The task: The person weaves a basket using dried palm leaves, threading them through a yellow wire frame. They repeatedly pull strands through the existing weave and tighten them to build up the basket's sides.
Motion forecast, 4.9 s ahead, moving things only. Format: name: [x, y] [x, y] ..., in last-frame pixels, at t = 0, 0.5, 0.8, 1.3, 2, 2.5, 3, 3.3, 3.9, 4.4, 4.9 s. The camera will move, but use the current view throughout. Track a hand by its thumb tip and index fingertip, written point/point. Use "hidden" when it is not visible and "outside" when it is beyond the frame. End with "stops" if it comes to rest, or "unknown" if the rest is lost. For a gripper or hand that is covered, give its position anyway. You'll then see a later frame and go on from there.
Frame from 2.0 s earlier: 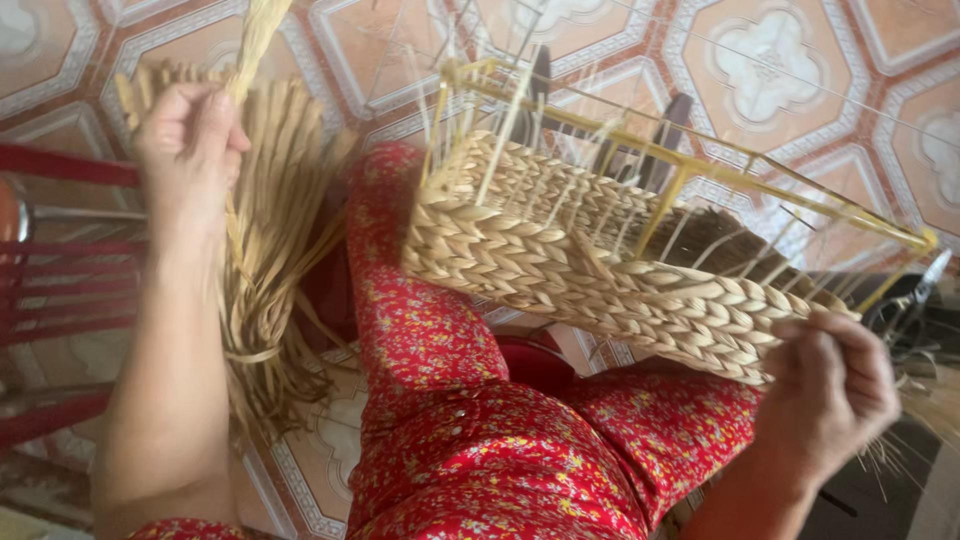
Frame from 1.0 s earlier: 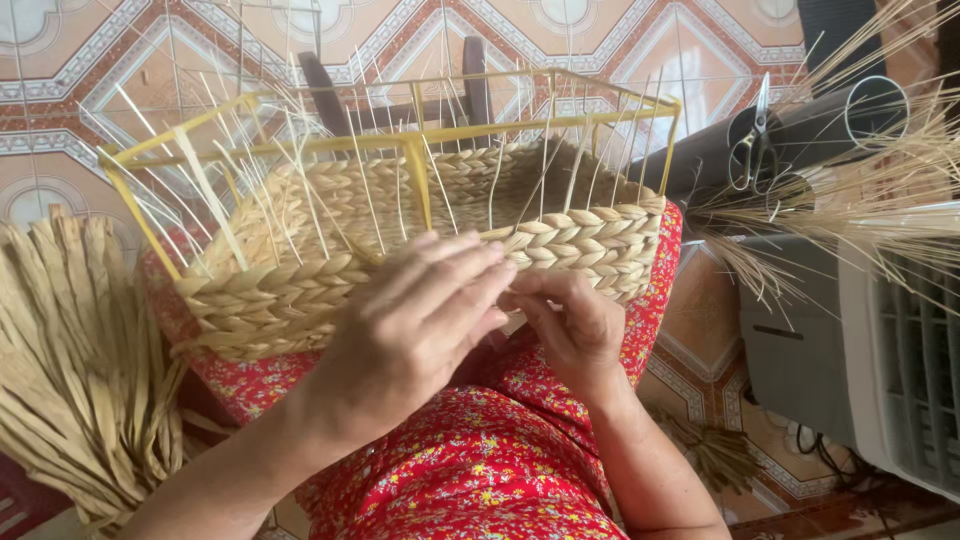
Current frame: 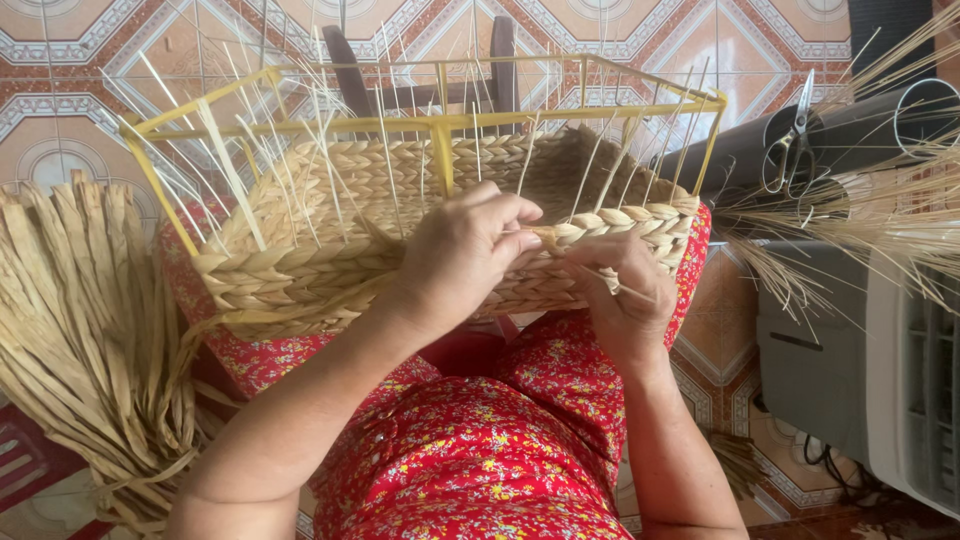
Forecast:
woven basket with yellow wire frame: [442, 202] [442, 205] [444, 206] [443, 202] [448, 202] [448, 204] [449, 234] [453, 238] [459, 198] [454, 204] [455, 205]
dried palm leaf strand: [338, 300] [339, 297] [338, 295] [377, 290] [351, 307] [327, 289] [354, 223] [474, 261] [426, 240] [338, 315] hidden
left hand: [538, 238]/[535, 224] [532, 284]/[525, 232] [487, 257]/[494, 233] [378, 268]/[347, 271] [514, 279]/[504, 221] [475, 230]/[465, 217] [475, 231]/[479, 223] [488, 248]/[501, 219] [431, 229]/[411, 225] [483, 261]/[482, 261] [441, 262]/[414, 248]
right hand: [566, 264]/[574, 256] [554, 197]/[560, 193] [585, 195]/[581, 196] [516, 221]/[520, 209] [521, 221]/[509, 199] [487, 245]/[483, 203] [507, 232]/[508, 218] [490, 237]/[488, 220] [504, 208]/[509, 197] [488, 245]/[474, 213] [477, 215]/[482, 203]

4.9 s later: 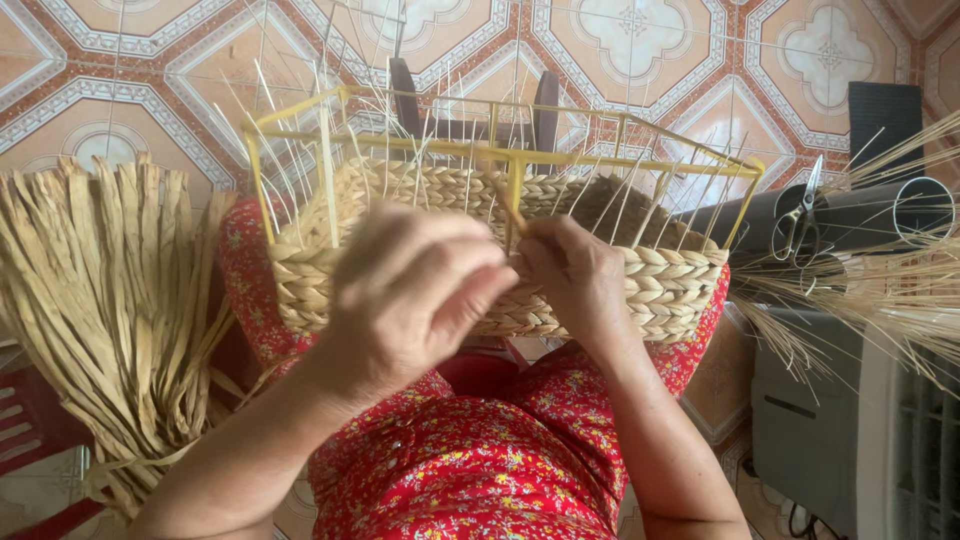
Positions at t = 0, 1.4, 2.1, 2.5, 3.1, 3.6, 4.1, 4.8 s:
woven basket with yellow wire frame: [501, 228] [519, 228] [519, 228] [519, 228] [519, 228] [523, 217] [517, 227] [516, 226]
dried palm leaf strand: hidden [152, 274] [56, 251] [12, 286] [335, 292] [331, 285] [348, 300] [349, 307]
left hand: [511, 273]/[490, 258] [222, 302]/[223, 296] [59, 304]/[80, 301] outside [283, 330]/[283, 304] [485, 339]/[492, 290] [512, 278]/[510, 256] [512, 249]/[502, 245]
right hand: [524, 239]/[531, 229] [666, 286]/[654, 283] [628, 279]/[616, 273] [578, 292]/[566, 278] [510, 273]/[517, 239] [509, 282]/[511, 293] [545, 251]/[553, 234] [540, 244]/[550, 234]

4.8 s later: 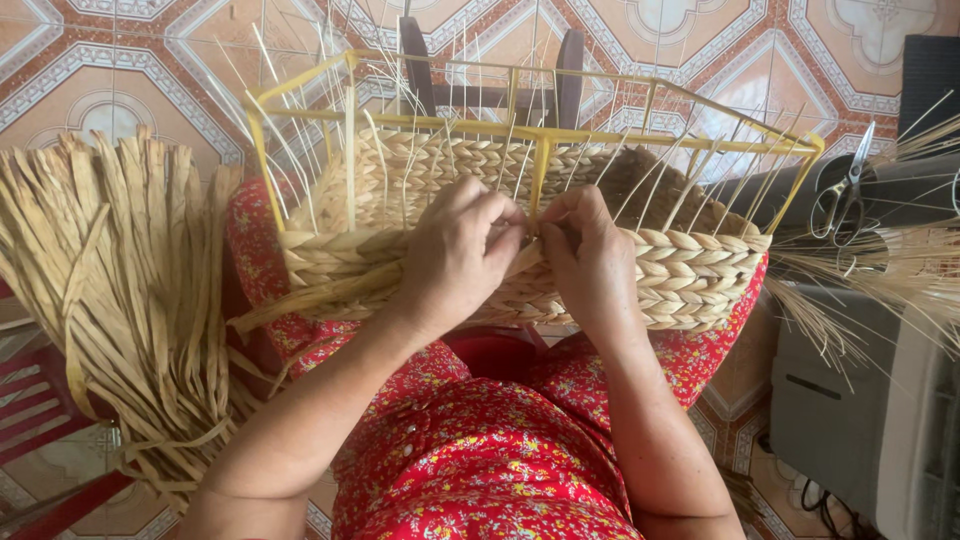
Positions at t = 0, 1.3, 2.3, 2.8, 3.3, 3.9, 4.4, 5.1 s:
woven basket with yellow wire frame: [522, 202] [534, 206] [534, 204] [531, 208] [534, 204] [537, 202] stops
dried palm leaf strand: [345, 289] [343, 162] [271, 187] [261, 223] [470, 50] [430, 260] [312, 254] [409, 114]
left hand: [517, 229]/[506, 225] [521, 251]/[504, 261] [450, 238]/[420, 215] [451, 232]/[446, 210] [479, 202]/[486, 197] [428, 253]/[413, 232] [441, 252]/[451, 235] [456, 199]/[462, 201]
right hand: [547, 224]/[558, 213] [511, 230]/[517, 216] [521, 214]/[530, 209] [481, 241]/[484, 223] [518, 221]/[519, 206] [494, 217]/[505, 216] [503, 226]/[503, 211] [486, 213]/[488, 200]

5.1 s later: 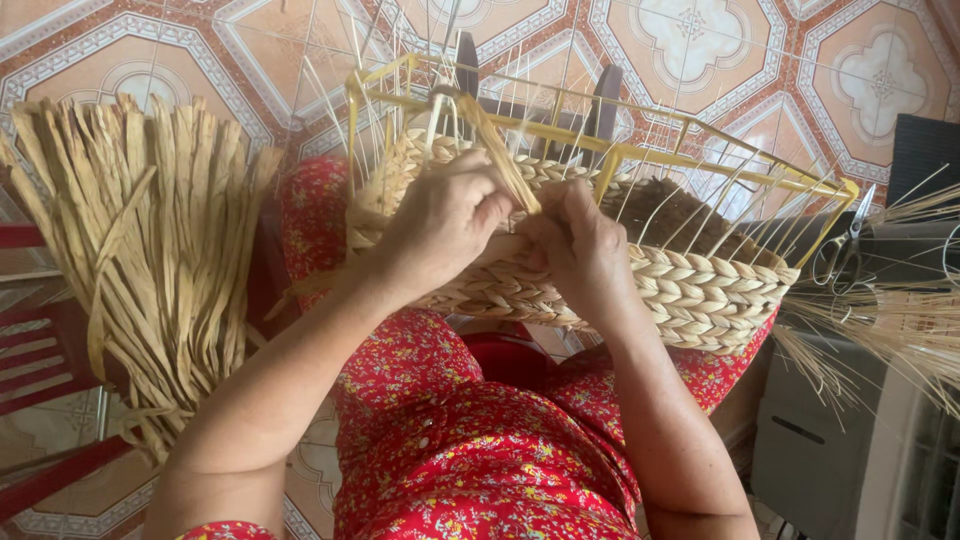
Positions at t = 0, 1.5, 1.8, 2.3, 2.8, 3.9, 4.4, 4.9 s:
dried palm leaf strand: [477, 120] [323, 202] [380, 101] [382, 125] [402, 278] [407, 173] [412, 253] [336, 228]
left hand: [508, 205]/[512, 207] [480, 221]/[474, 221] [480, 227]/[484, 225] [480, 246]/[474, 187] [362, 291]/[371, 284] [463, 215]/[464, 219] [419, 249]/[404, 222] [405, 254]/[423, 236]
right hand: [534, 221]/[538, 209] [485, 232]/[486, 218] [505, 217]/[508, 210] [497, 222]/[486, 229] [495, 216]/[506, 213] [484, 215]/[495, 214] [467, 227]/[456, 224] [487, 207]/[483, 206]

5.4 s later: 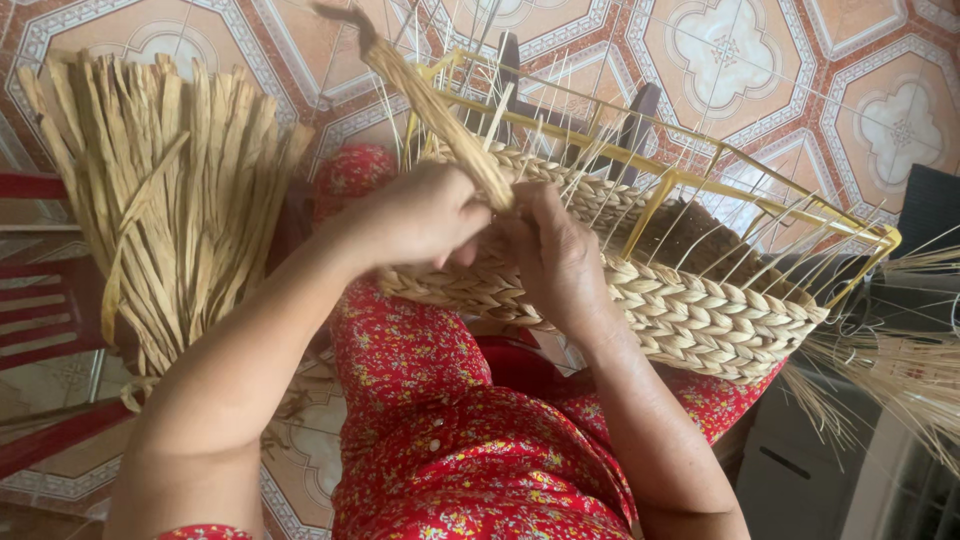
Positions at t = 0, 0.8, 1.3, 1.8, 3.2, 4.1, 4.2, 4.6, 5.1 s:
dried palm leaf strand: [427, 108] [316, 212] [407, 183] [446, 104] [353, 134] [408, 223] [414, 219] [366, 162] [365, 249]
left hand: [488, 218]/[494, 221] [455, 263]/[448, 203] [448, 302]/[414, 262] [443, 163]/[449, 190] [434, 189]/[422, 208] [407, 244]/[393, 219] [405, 235]/[391, 222] [372, 224]/[328, 214] [410, 160]/[425, 146]
right hand: [516, 217]/[514, 207] [499, 205]/[506, 204] [473, 211]/[473, 199] [494, 192]/[496, 191] [458, 195]/[462, 182] [462, 185]/[462, 182] [469, 178]/[466, 173] [422, 194]/[418, 188] [424, 176]/[427, 175]

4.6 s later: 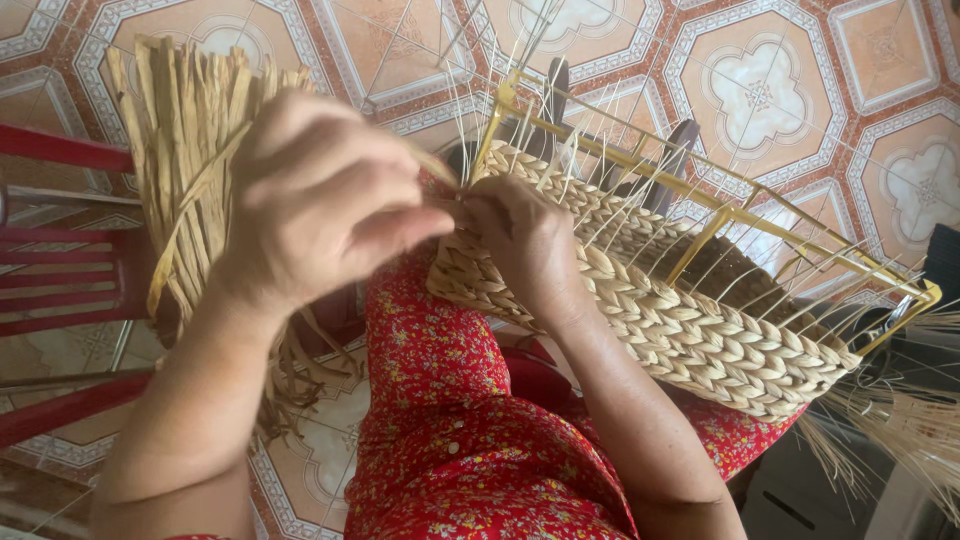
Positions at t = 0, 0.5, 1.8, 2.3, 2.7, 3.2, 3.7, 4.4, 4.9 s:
woven basket with yellow wire frame: [657, 258] [653, 260] [659, 254] [674, 253] [672, 262] [663, 258] [664, 254] [662, 256] [738, 259]
dried palm leaf strand: [427, 165] [410, 247] hidden hidden [433, 234] [407, 257] [426, 246] hidden hidden
dried palm leaf strand: hidden hidden [393, 225] [299, 242] [283, 221] [284, 224] [284, 166] [321, 191] [499, 227]
left hand: [439, 223]/[399, 209] [463, 168]/[478, 156] [339, 234]/[332, 212] [483, 260]/[493, 232] [445, 193]/[444, 177] [462, 197]/[468, 193] [455, 225]/[421, 212] [459, 191]/[458, 188] [405, 63]/[411, 73]
right hand: [476, 200]/[473, 194] [476, 184]/[479, 183] [629, 276]/[618, 212] [503, 255]/[507, 241] [505, 207]/[504, 189] [496, 199]/[503, 180] [499, 193]/[498, 173] [467, 191]/[480, 159] [648, 207]/[667, 171]

